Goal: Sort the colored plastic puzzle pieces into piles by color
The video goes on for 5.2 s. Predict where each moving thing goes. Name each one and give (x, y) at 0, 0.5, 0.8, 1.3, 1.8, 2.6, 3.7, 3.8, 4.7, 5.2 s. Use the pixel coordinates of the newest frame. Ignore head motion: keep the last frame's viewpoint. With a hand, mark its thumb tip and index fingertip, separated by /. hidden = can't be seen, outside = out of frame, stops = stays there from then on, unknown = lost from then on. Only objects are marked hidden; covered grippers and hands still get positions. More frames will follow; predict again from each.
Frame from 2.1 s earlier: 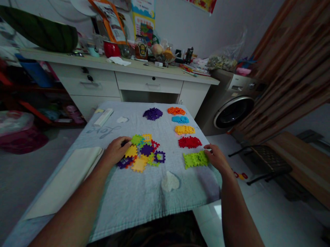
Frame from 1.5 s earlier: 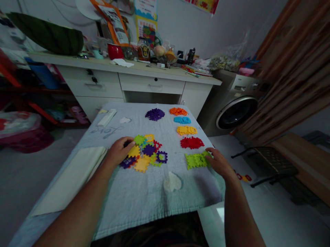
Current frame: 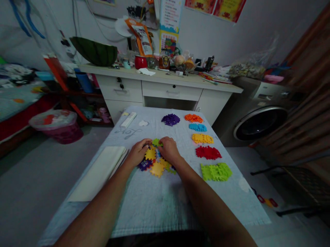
green gear-shaped puzzle piece: (156, 143) (174, 143) (194, 164) (195, 169) (199, 170) hidden hidden hidden hidden hidden
purple square frame piece: (177, 164) (177, 164) (177, 164) (177, 164) (177, 164) (178, 163) (169, 127) hidden hidden hidden
purple gear-shaped puzzle piece: (167, 154) (167, 154) (167, 154) (167, 154) (167, 154) (167, 154) (167, 154) (167, 154) (167, 149) (169, 141)
yellow gear-shaped puzzle piece: (150, 154) (150, 154) (150, 154) (150, 154) (151, 153) (151, 153) (151, 147) stops
left hand: (148, 146)/(152, 141) (150, 147)/(152, 143) (151, 148)/(152, 144) (150, 148)/(152, 143) (154, 152)/(153, 145) (155, 160)/(153, 144) (156, 153)/(154, 140) (156, 152)/(154, 141) (153, 152)/(149, 142) (151, 152)/(150, 142)
right hand: (159, 146)/(159, 144) (178, 140)/(176, 140) (195, 158)/(194, 160) (197, 177)/(191, 165) (203, 181)/(194, 164) (180, 169)/(175, 162) (172, 126)/(172, 126) unknown

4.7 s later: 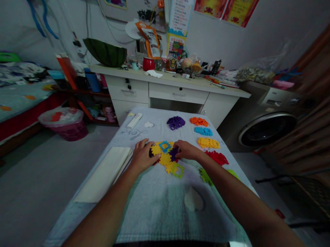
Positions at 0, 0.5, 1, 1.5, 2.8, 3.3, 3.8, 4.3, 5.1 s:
purple gear-shaped puzzle piece: (174, 153) (176, 145) (184, 127) (180, 126) hidden hidden hidden hidden hidden
solid green puzzle piece: hidden (171, 152) (171, 152) (171, 152) (172, 150) (183, 152) (224, 171) (231, 182) hidden
green square frame piece: (178, 171) (178, 171) (178, 171) (178, 171) (178, 171) (178, 171) (178, 171) (178, 171) (185, 168)
right hand: (177, 157)/(174, 151) (180, 145)/(178, 144) (185, 130)/(185, 129) (181, 131)/(179, 128) (176, 154)/(172, 146) (187, 151)/(186, 151) (228, 172)/(226, 170) (227, 184)/(223, 175) (185, 170)/(181, 162)

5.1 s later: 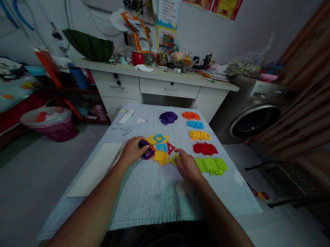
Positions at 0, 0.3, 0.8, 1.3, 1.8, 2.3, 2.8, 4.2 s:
green square frame piece: (176, 159) (176, 158) (182, 160) (222, 164) (221, 166) (216, 165) (220, 166) hidden
solid yellow square piece: (160, 156) (160, 156) (160, 156) (160, 156) (160, 156) (160, 156) (161, 158) (205, 134)
right hand: (176, 161)/(173, 154) (175, 161)/(176, 151) (182, 166)/(178, 154) (224, 169)/(216, 156) (223, 171)/(214, 158) (214, 161)/(209, 152) (163, 164)/(157, 154) (205, 133)/(205, 131)

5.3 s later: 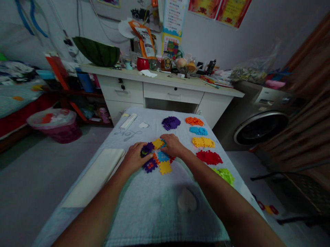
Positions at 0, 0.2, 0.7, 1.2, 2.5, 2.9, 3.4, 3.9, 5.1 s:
yellow gear-shaped puzzle piece: (158, 143) (157, 144) (165, 141) (177, 141) (206, 140) hidden hidden hidden hidden
blue square frame piece: (164, 143) (164, 143) (164, 143) (164, 143) (164, 143) (164, 143) (169, 144) (198, 127) hidden
right hand: (163, 148)/(160, 139) (159, 148)/(157, 143) (167, 142)/(165, 141) (176, 140)/(178, 135) (209, 142)/(206, 137) (177, 149)/(174, 144) (170, 147)/(168, 143) (196, 126)/(197, 124) (178, 137)/(176, 131)

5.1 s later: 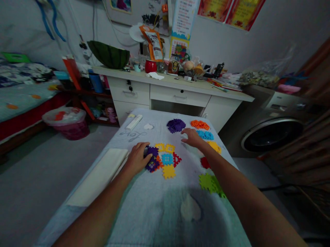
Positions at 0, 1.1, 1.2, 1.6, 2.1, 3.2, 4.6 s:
yellow square frame piece: (170, 148) (181, 146) (181, 145) (195, 142) (201, 146) hidden hidden
yellow square frame piece: (160, 147) (160, 147) (160, 147) (160, 147) (160, 147) (171, 146) (203, 146)
right hand: (183, 141)/(181, 135) (182, 145)/(181, 141) (180, 148)/(181, 143) (195, 146)/(192, 137) (201, 146)/(197, 137) (176, 141)/(176, 144) (206, 142)/(202, 133)

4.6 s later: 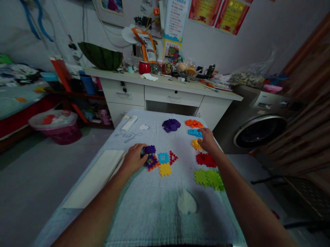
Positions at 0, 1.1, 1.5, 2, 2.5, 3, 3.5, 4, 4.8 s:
blue square window piece: (163, 158) (177, 140) (201, 130) (200, 131) hidden hidden hidden hidden hidden
red triangular puzzle piece: (173, 157) (173, 157) (173, 157) (173, 157) (172, 158) (173, 159) (211, 156) (212, 159) hidden
right hand: (199, 140)/(196, 132) (176, 144)/(175, 136) (201, 132)/(200, 129) (201, 131)/(199, 128) (173, 163)/(168, 155) (174, 162)/(169, 155) (210, 159)/(206, 153) (215, 161)/(208, 155) (166, 175)/(162, 162)

